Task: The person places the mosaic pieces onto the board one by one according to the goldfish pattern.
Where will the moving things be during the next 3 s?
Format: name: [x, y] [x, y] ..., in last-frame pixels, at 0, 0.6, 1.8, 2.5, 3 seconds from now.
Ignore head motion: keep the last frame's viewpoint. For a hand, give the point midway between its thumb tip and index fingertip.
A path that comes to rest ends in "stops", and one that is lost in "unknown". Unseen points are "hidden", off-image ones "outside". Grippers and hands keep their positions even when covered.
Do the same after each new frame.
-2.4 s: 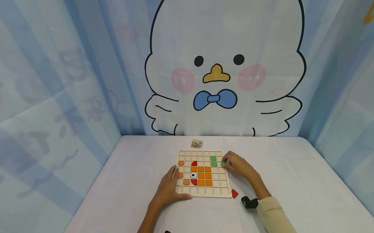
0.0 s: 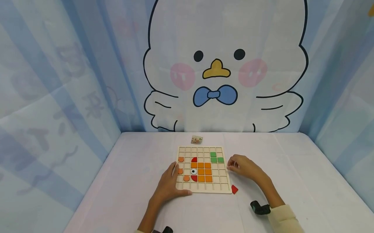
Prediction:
red mosaic tile: [234, 190] [234, 188] [235, 180] [229, 175] [220, 176]
right hand: [229, 167] [234, 188] [234, 181] [228, 176] [218, 178]

